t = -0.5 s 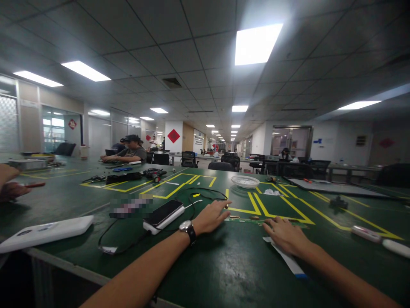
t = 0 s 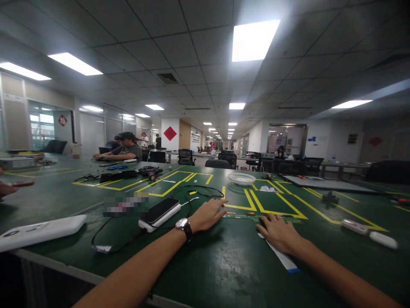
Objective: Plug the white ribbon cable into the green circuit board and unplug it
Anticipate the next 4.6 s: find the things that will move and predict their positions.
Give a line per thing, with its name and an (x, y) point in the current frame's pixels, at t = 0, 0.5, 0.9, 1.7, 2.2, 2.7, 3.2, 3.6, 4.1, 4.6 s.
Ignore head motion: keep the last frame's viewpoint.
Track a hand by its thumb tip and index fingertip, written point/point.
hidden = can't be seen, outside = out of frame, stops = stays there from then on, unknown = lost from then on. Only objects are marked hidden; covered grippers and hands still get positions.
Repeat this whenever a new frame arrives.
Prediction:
long green circuit board: (255, 218) (251, 217) (238, 239) (241, 248) (242, 248) (241, 249) (239, 247) (239, 240) (253, 218) (253, 218)
white ribbon cable: (281, 255) (281, 255) (281, 255) (279, 251) (275, 251) (267, 249) (269, 248) (276, 251) stops
left hand: (227, 211)/(229, 201) (226, 210)/(228, 203) (231, 225)/(235, 213) (238, 240)/(240, 225) (239, 241)/(240, 226) (239, 241)/(241, 227) (237, 240)/(242, 225) (230, 218)/(234, 210) (226, 209)/(227, 207) (228, 216)/(229, 212)

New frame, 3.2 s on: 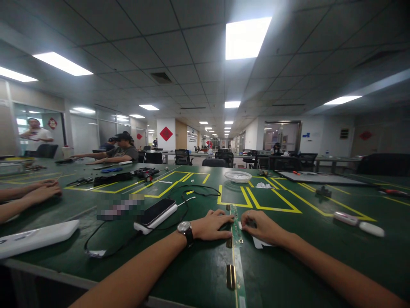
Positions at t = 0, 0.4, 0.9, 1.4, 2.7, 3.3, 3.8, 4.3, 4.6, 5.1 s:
long green circuit board: (236, 245) (236, 237) (249, 216) (249, 215) (249, 215) (249, 215) (245, 216) (246, 240) (249, 245) (248, 248)
white ribbon cable: (262, 244) (267, 247) (267, 247) (267, 247) (267, 247) (267, 247) (267, 247) (267, 247) (275, 247) (280, 246)
left hand: (234, 238)/(238, 223) (227, 216)/(230, 208) (222, 208)/(223, 206) (225, 214)/(225, 211) (225, 217)/(226, 214) (226, 218)/(226, 215) (224, 212)/(224, 209) (224, 217)/(227, 212) (234, 231)/(240, 220) (238, 237)/(246, 232)
right hand: (244, 228)/(244, 229) (243, 222)/(231, 223) (269, 214)/(263, 215) (256, 219)/(256, 217) (255, 220)/(256, 215) (258, 222)/(254, 218) (250, 217)/(248, 214) (246, 228)/(241, 229) (262, 220)/(262, 217) (255, 224)/(253, 221)

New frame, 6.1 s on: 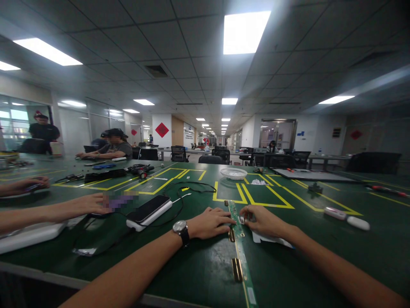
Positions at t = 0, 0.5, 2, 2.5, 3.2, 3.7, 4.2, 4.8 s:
long green circuit board: (240, 244) (238, 243) (243, 209) (242, 209) (235, 215) (236, 243) stops
white ribbon cable: (270, 240) (263, 238) (266, 232) (266, 232) (266, 232) (266, 232) (271, 240) (270, 239)
left hand: (231, 229)/(239, 224) (230, 230)/(240, 224) (220, 203)/(221, 202) (221, 208)/(221, 204) (222, 208)/(223, 206) (227, 228)/(233, 217) (229, 231)/(236, 224) (231, 228)/(238, 222)

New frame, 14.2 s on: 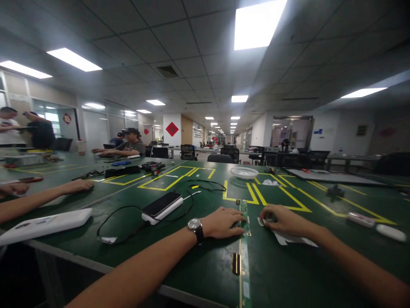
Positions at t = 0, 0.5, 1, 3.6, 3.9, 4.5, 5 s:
long green circuit board: (245, 246) (244, 247) (244, 247) (256, 211) (256, 211) (247, 236) (250, 246)
white ribbon cable: (292, 240) (280, 244) (278, 243) (281, 245) (281, 245) (281, 245) (289, 251)
left hand: (245, 232)/(247, 222) (245, 233)/(247, 223) (245, 234)/(247, 223) (236, 215)/(237, 208) (236, 214)/(237, 208) (241, 227)/(245, 215) (245, 236)/(249, 223)
right hand: (265, 223)/(261, 222) (256, 223)/(253, 221) (254, 223)/(252, 222) (264, 211)/(262, 216) (260, 213)/(256, 216) (252, 224)/(249, 227) (268, 223)/(268, 221)

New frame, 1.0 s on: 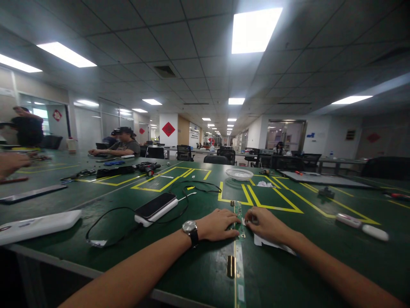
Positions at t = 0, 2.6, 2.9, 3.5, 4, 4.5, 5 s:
long green circuit board: (239, 248) (251, 212) (252, 212) (242, 237) (245, 247) stops
white ribbon cable: (272, 244) (275, 246) (275, 246) (275, 246) (283, 252) (276, 243) (270, 241)
left hand: (240, 235)/(243, 225) (232, 216)/(233, 209) (232, 215)/(233, 209) (236, 228)/(241, 216) (240, 237)/(244, 224) stops
right hand: (250, 224)/(247, 223) (259, 212)/(257, 217) (255, 214)/(251, 217) (247, 225)/(244, 228) (263, 224)/(263, 222) (251, 222)/(247, 213) (250, 221)/(245, 213)

